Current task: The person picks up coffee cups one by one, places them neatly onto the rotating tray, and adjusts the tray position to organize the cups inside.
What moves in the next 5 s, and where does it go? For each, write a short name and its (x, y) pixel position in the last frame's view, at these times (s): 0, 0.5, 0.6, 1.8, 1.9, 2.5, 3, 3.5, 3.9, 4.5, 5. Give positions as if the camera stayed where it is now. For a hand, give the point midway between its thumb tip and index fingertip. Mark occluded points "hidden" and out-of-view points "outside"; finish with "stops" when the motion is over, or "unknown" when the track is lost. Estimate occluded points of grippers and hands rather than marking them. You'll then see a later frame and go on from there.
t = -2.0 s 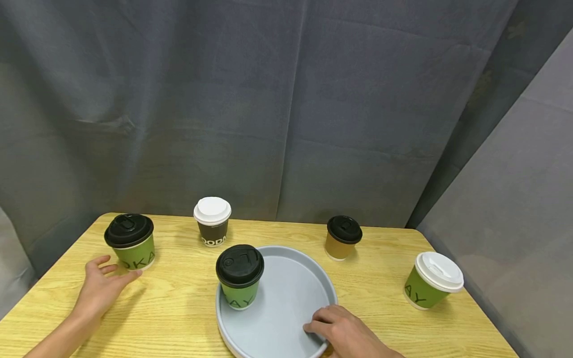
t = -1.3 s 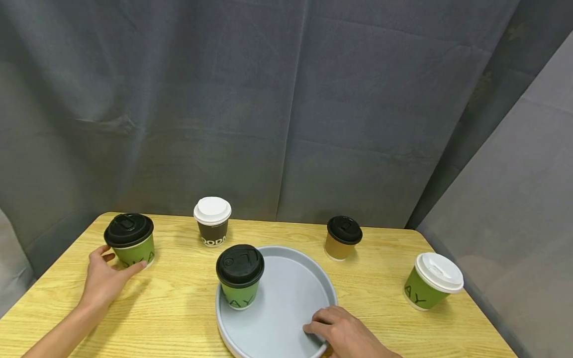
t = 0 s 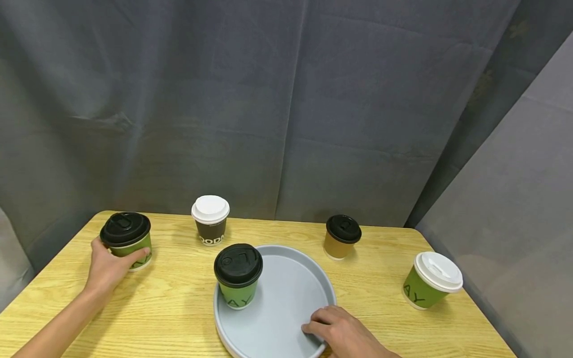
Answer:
green coffee cup with black lid: (128, 241) (128, 240) (129, 240) (135, 245) (136, 247) (139, 257) (153, 267) (160, 275) (162, 281) (166, 285) (173, 289)
left hand: (140, 238) (142, 237) (141, 236) (146, 239) (148, 241) (152, 252) (167, 259) (173, 270) (174, 275) (179, 279) (186, 283)

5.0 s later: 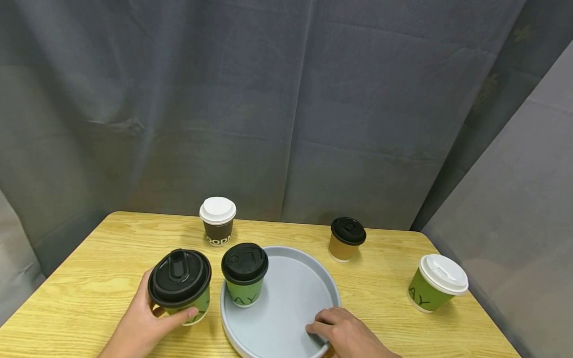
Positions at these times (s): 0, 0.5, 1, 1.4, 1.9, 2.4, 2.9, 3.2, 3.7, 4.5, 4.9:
green coffee cup with black lid: (182, 285) (191, 293) (198, 298) (206, 303) (218, 307) (226, 309) (233, 308) (239, 309) (247, 309) (255, 312) (258, 313)
left hand: (194, 280) (205, 286) (212, 291) (221, 296) (231, 301) (238, 303) (242, 302) (249, 303) (256, 301) (267, 308) (269, 309)

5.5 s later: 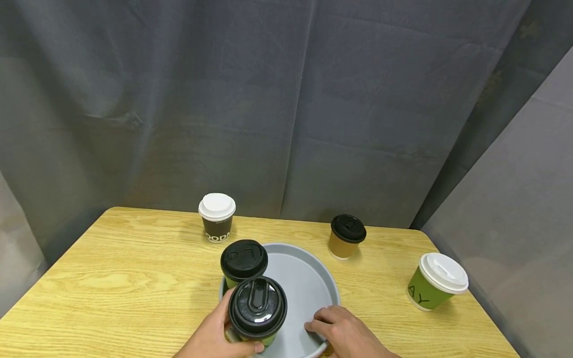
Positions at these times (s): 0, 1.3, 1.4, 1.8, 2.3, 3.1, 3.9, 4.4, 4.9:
left hand: (268, 307) (269, 310) (270, 310) (269, 310) (267, 309) (259, 306) (259, 313) (276, 321) (282, 326)

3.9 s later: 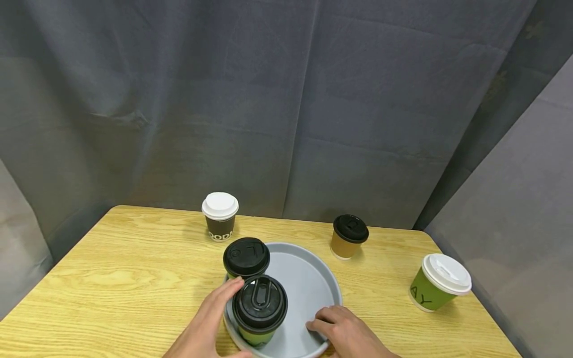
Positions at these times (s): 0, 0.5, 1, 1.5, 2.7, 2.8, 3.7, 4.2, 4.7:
green coffee cup with black lid: (260, 311) (260, 311) (260, 311) (260, 311) (260, 311) (260, 311) (257, 309) (253, 304) (249, 299)
left hand: (262, 311) (278, 319) (284, 324) (281, 324) (282, 327) (282, 327) (281, 319) (275, 313) (270, 308)
right hand: (313, 342) (314, 341) (313, 342) (313, 344) (334, 318) (334, 319) (331, 320) (326, 326) (324, 330)

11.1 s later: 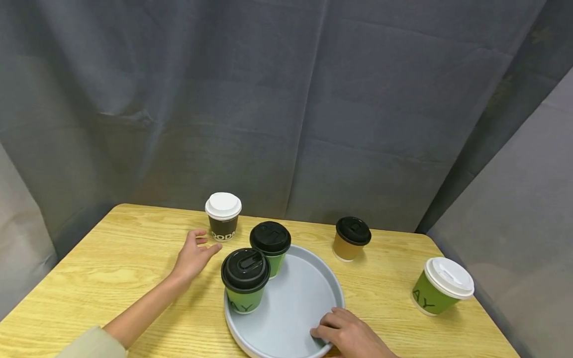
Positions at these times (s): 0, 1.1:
left hand: (223, 236) (226, 222)

